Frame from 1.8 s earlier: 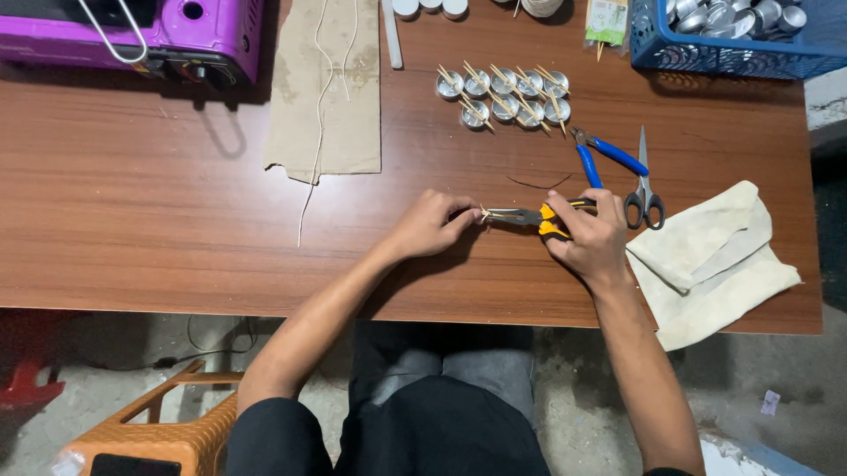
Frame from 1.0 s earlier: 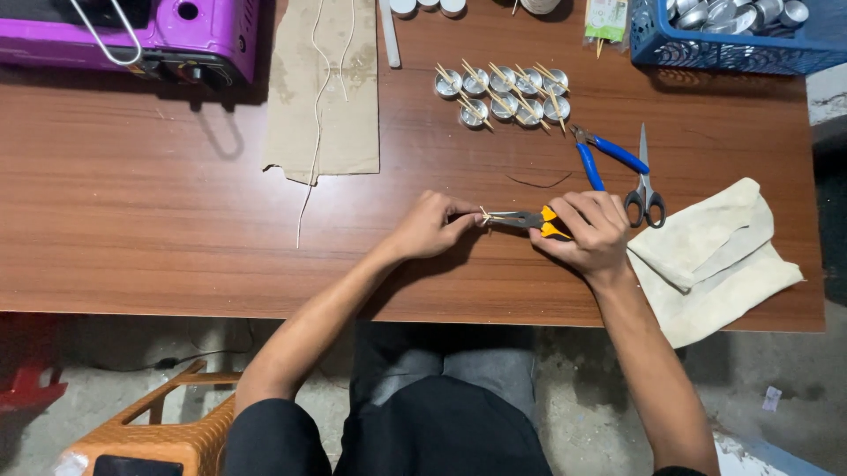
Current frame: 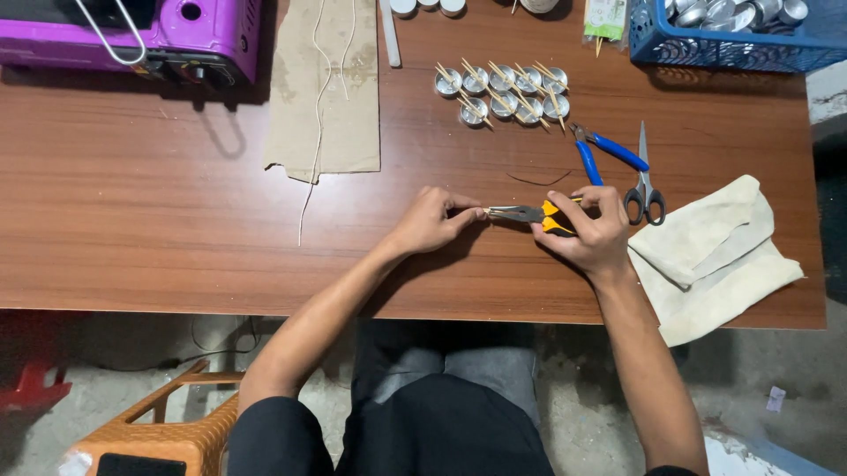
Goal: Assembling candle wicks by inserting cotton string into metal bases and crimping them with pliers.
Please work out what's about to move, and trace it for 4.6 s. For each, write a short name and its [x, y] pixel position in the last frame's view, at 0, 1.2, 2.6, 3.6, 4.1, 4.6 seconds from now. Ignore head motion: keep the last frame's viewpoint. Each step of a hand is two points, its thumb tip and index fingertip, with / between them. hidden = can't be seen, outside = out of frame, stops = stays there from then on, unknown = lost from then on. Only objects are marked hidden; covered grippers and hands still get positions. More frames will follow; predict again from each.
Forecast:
yellow and black needle-nose pliers: [545, 217] [519, 205] [548, 200] [553, 197] [532, 207] [525, 211]
cotton wick with metal base and toothpicks: [487, 213] [493, 219] [501, 215] [481, 192] [485, 195] [491, 204]
left hand: [479, 213]/[489, 209] [487, 222]/[499, 218] [479, 223]/[496, 213] [469, 193]/[477, 203] [473, 194]/[484, 206] [480, 202]/[490, 212]
right hand: [538, 216]/[556, 198] [498, 229]/[508, 200] [519, 210]/[532, 187] [529, 202]/[553, 208] [509, 217]/[515, 197] [507, 226]/[513, 194]

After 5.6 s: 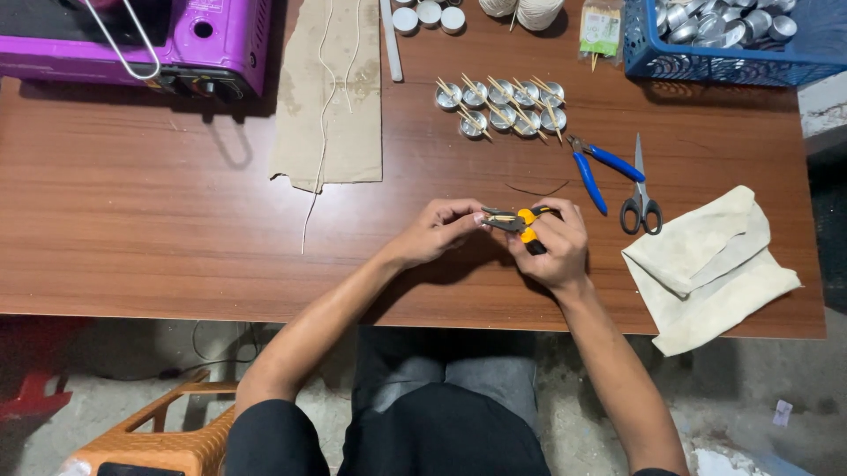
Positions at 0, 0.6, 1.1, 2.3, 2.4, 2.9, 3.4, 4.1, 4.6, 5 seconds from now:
right hand: [507, 231]/[524, 235] [505, 231]/[514, 236] [508, 237]/[520, 246] [501, 235]/[519, 206] [511, 235]/[518, 213] [509, 231]/[517, 219] [507, 226]/[517, 220] [513, 226]/[515, 212] [518, 229]/[519, 220] [524, 234]/[517, 207]

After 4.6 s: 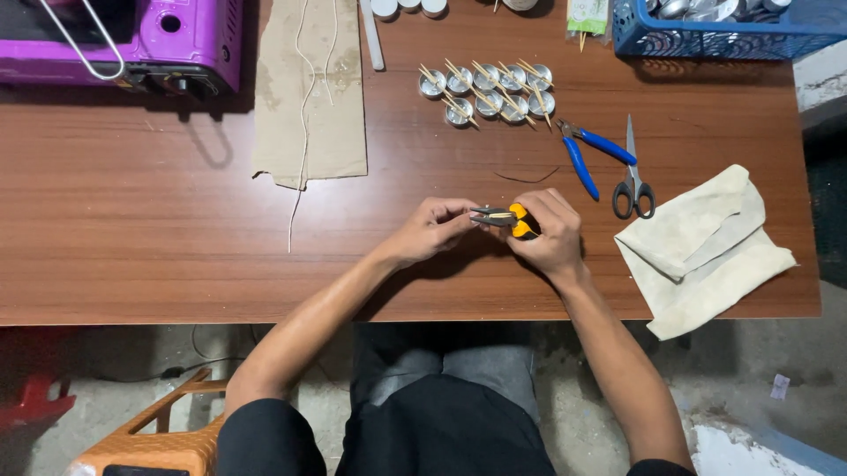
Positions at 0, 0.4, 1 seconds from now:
right hand: [508, 219]/[509, 210] [515, 223]/[506, 197] [505, 222]/[504, 188]

